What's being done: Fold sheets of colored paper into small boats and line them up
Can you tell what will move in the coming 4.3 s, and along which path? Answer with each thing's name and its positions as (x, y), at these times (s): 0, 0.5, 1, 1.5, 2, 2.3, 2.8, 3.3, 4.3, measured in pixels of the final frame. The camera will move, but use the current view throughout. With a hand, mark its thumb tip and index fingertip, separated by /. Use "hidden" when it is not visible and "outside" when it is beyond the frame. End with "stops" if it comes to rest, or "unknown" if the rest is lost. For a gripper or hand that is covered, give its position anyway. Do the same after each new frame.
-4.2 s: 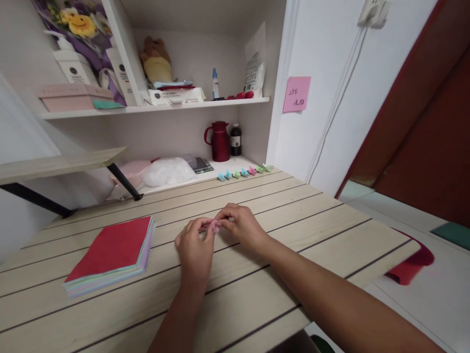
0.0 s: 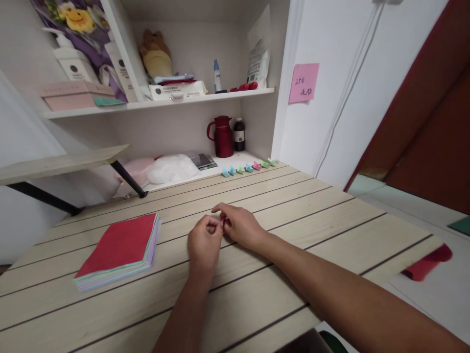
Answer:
pink paper boat: (220, 224) (221, 228) (222, 229) (221, 231) (223, 232) (221, 231) (223, 233) stops
left hand: (221, 223)/(221, 228) (217, 226)/(219, 229) (217, 226)/(218, 229) (214, 233)/(216, 233) (220, 233)/(222, 224) stops
right hand: (225, 225)/(213, 214) (225, 225)/(222, 225) (227, 224)/(223, 225) (227, 226)/(221, 227) (225, 229)/(223, 230) (228, 230)/(226, 231) (229, 230)/(228, 231) (229, 231)/(228, 227) (230, 228)/(226, 230)

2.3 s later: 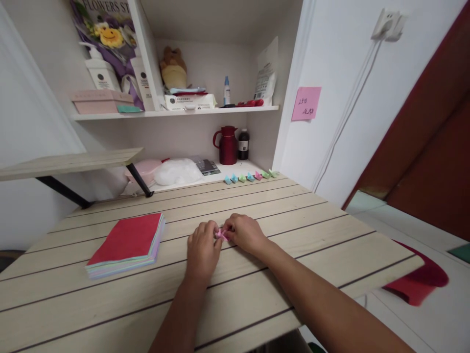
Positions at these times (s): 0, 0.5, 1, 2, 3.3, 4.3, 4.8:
pink paper boat: (221, 234) (222, 236) (222, 234) (225, 235) (224, 235) (220, 226) (222, 224)
left hand: (218, 238)/(219, 235) (220, 239)/(223, 238) (220, 238)/(221, 235) (220, 237)/(224, 234) (219, 237)/(223, 239) (219, 231)/(216, 233) (219, 227)/(215, 235)
right hand: (227, 234)/(225, 234) (228, 234)/(227, 235) (229, 235)/(228, 231) (230, 233)/(225, 234) (228, 231)/(225, 231) (226, 229)/(230, 227) (223, 231)/(232, 226)

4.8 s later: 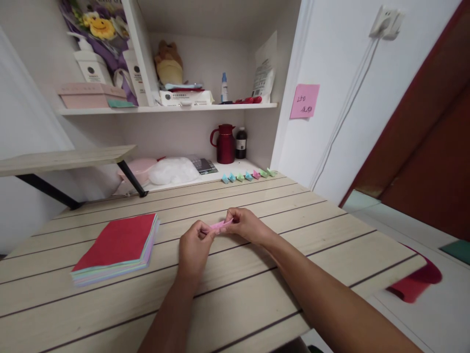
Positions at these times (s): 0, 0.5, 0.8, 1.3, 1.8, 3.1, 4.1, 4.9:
pink paper boat: (220, 225) (221, 224) (222, 225) (217, 219) (215, 220) (211, 220) (214, 218) (214, 211)
left hand: (217, 229)/(212, 236) (219, 228)/(213, 237) (217, 225)/(212, 233) (215, 221)/(208, 215) (219, 224)/(217, 226) (217, 222)/(214, 226) (216, 220)/(215, 223) (192, 213)/(206, 215)
right hand: (221, 232)/(230, 227) (221, 228)/(229, 220) (221, 229)/(221, 208) (220, 222)/(220, 200) (219, 222)/(218, 204) (223, 209)/(220, 202) (228, 201)/(224, 221) (221, 212)/(226, 216)

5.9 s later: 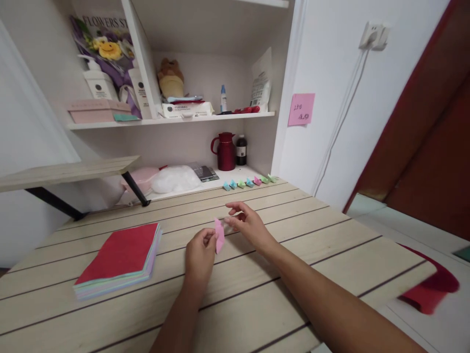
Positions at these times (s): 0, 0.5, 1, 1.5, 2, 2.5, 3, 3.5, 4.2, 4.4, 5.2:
pink paper boat: (219, 235) (217, 228) (217, 223) (217, 223) (216, 224) (217, 223) (210, 224) (217, 224) (222, 235) (221, 236) (225, 241)
left hand: (219, 234)/(220, 234) (222, 232)/(219, 229) (220, 229)/(218, 228) (219, 228)/(215, 228) (212, 225)/(213, 234) (206, 222)/(212, 230) (198, 223)/(202, 218) (207, 226)/(212, 218) (219, 247)/(223, 231) (218, 249)/(220, 236) (226, 247)/(231, 247)
right hand: (226, 221)/(225, 209) (222, 223)/(229, 227) (225, 223)/(231, 226) (223, 224)/(232, 226) (223, 224)/(233, 226) (223, 225)/(225, 213) (226, 211)/(223, 218) (225, 226)/(222, 223) (233, 217)/(233, 221) (233, 215)/(233, 220) (231, 232)/(228, 231)

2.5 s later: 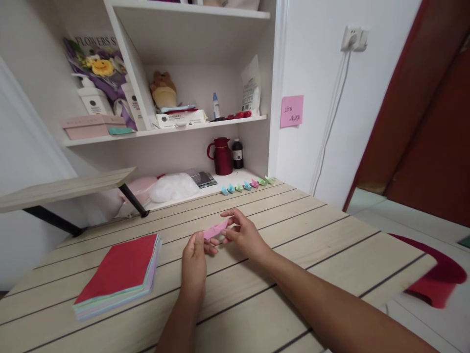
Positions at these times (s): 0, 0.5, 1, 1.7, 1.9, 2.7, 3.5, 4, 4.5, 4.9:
pink paper boat: (215, 230) (209, 232) (216, 232) (221, 243) (221, 244) (225, 248) (228, 246) stops
left hand: (203, 231)/(211, 239) (196, 232)/(200, 227) (205, 235)/(210, 226) (219, 255)/(222, 238) (218, 257)/(219, 244) (226, 254)/(231, 254) (222, 255)/(227, 257) (224, 253)/(230, 260) (221, 253)/(227, 257) (222, 252)/(229, 256)
right hand: (221, 232)/(222, 220) (223, 218)/(221, 225) (224, 233)/(221, 230) (231, 223)/(231, 227) (231, 221)/(232, 226) (231, 238)/(228, 238) (233, 238)/(229, 239) (233, 239)/(229, 240) (231, 222)/(230, 230) (230, 238)/(231, 238)

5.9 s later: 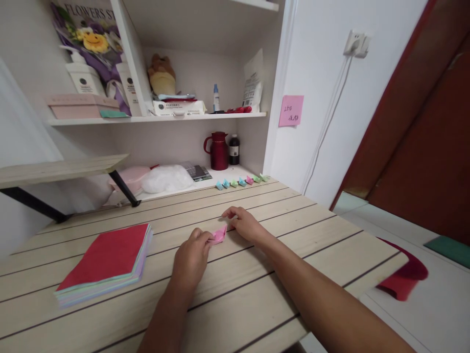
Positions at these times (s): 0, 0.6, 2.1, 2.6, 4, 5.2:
pink paper boat: (218, 235) (218, 235) (217, 233) (208, 200) (209, 186) (209, 188)
left hand: (209, 243)/(215, 242) (210, 243)/(210, 228) (196, 236)/(198, 232) (195, 236)/(201, 237) (198, 242)/(207, 244) (198, 241)/(207, 244)
right hand: (234, 223)/(224, 219) (235, 225)/(225, 218) (225, 241)/(227, 242) (212, 204)/(214, 206) (212, 189)/(214, 191) (217, 180)/(216, 184)

